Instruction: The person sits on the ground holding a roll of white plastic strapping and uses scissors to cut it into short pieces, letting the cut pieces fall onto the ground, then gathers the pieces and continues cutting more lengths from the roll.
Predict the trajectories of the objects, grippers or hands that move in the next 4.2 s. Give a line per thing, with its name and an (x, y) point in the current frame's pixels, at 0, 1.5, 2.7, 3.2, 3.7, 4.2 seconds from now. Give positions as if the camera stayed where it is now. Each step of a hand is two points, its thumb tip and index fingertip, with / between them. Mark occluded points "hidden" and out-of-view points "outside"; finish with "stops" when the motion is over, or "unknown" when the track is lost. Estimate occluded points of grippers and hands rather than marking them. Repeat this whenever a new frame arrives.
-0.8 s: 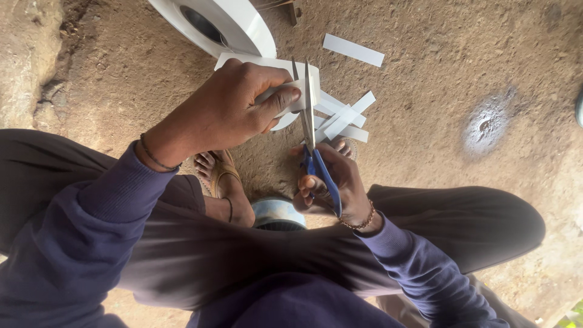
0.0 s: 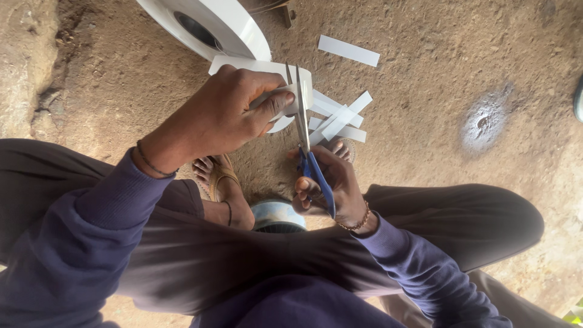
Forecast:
blue-handled scissors: (305, 149) (311, 146) (456, 79) (341, 141) (326, 170) (310, 179)
white plastic strip: (269, 69) (220, 64) (190, 124) (185, 125) (276, 28) (276, 41)
short white plastic strip: hidden hidden (360, 97) (331, 89) stops
left hand: (291, 98)/(286, 106) (292, 102)/(283, 116) (269, 122)/(274, 91) (262, 110)/(264, 101) (271, 38)/(273, 33) (275, 54)/(277, 40)
right hand: (298, 185)/(290, 156) (301, 176)/(295, 155) (418, 93)/(440, 79) (339, 149)/(339, 135) (348, 185)/(346, 173) (288, 108)/(310, 76)

